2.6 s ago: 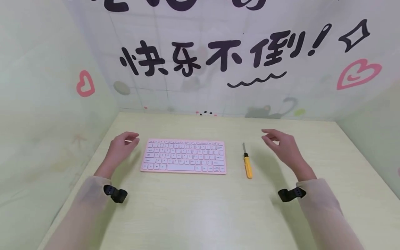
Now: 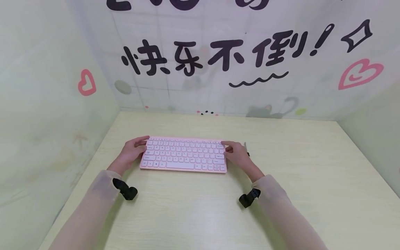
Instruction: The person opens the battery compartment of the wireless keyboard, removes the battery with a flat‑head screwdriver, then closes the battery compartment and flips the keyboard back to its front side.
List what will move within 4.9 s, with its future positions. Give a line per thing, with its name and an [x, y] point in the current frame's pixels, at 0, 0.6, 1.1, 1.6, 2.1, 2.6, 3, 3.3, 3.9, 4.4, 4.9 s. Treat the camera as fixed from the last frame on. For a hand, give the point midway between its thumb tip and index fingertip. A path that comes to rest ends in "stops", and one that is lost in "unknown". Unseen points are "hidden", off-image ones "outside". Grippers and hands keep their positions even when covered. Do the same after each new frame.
pink wireless keyboard: [184, 154] [187, 150] [190, 148] [192, 146] [190, 143] [188, 140] [186, 136] [185, 135] [184, 135] [181, 134] [179, 133]
left hand: [146, 141] [147, 138] [150, 135] [151, 132] [149, 126] [146, 123] [143, 119] [143, 117] [145, 113] [146, 111] [147, 110]
right hand: [224, 148] [227, 145] [231, 142] [234, 140] [233, 139] [232, 138] [230, 138] [227, 140] [219, 144] [200, 151] [187, 153]

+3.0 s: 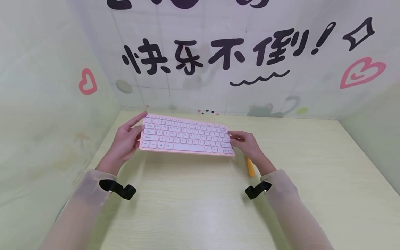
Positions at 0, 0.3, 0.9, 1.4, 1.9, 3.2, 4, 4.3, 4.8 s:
pink wireless keyboard: [187, 135] [186, 135] [185, 134] [181, 133] [180, 132] [179, 119] [191, 117] [195, 119] [200, 120]
left hand: [144, 118] [144, 116] [146, 112] [146, 110] [147, 109] [162, 92] [186, 85] [194, 81] [208, 78]
right hand: [231, 137] [228, 139] [219, 143] [201, 150] [187, 152] [192, 139] [198, 136] [200, 134] [205, 131]

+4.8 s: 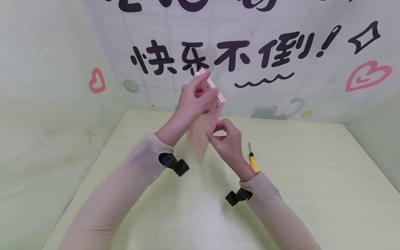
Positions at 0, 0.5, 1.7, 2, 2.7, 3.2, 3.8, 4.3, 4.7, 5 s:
pink wireless keyboard: [206, 119] [212, 119] [219, 116] [220, 116] [219, 118] [221, 117] [218, 115] [211, 119] [205, 122] [204, 126]
small pink battery cover: hidden hidden [222, 85] [223, 85] [226, 87] [229, 86] [231, 84] [227, 91] [226, 95] [226, 100]
left hand: [214, 79] [224, 83] [216, 116] [202, 124] [177, 140] [179, 141] [173, 136] [165, 135] [160, 134] [160, 134]
right hand: [210, 130] [216, 129] [229, 127] [230, 126] [230, 125] [232, 124] [235, 119] [244, 116] [248, 115] [248, 116]

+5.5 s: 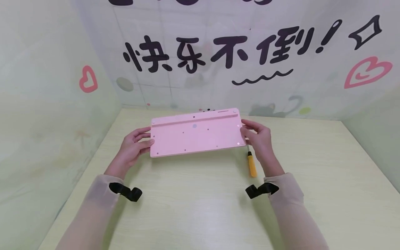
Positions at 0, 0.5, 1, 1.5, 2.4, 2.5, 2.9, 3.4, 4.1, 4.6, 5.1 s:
pink wireless keyboard: [197, 134] [194, 143] [196, 148] [195, 151] stops
small pink battery cover: [224, 112] [223, 125] [223, 135] [222, 139] stops
left hand: [152, 134] [151, 139] [155, 143] [157, 143] [156, 146] [156, 146] [156, 145] [163, 135] [196, 134] [210, 139] [216, 140]
right hand: [243, 124] [239, 139] [238, 149] [236, 154] [233, 155] stops

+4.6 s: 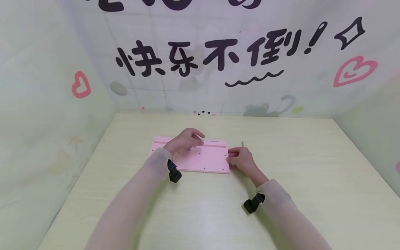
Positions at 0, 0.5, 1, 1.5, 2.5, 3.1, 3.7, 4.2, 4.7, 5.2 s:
small pink battery cover: [215, 142] [215, 142] [215, 142] [216, 142] [216, 143] [217, 144] [217, 143] [212, 138] [205, 135] [203, 135]
left hand: [204, 140] [210, 141] [213, 143] [214, 144] [215, 143] [214, 145] [214, 143] [209, 136] [203, 134] [201, 133]

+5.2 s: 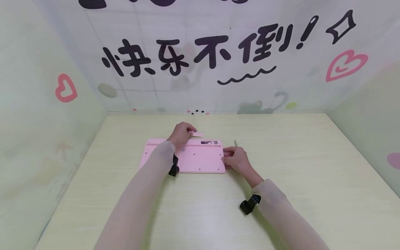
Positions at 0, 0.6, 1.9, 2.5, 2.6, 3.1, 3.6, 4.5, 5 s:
left hand: [194, 133] [196, 135] [195, 134] [193, 135] [193, 137] [191, 142] stops
right hand: [223, 156] [223, 155] [223, 156] [223, 156] [223, 156] [223, 156] [224, 156] [247, 151] [244, 158]

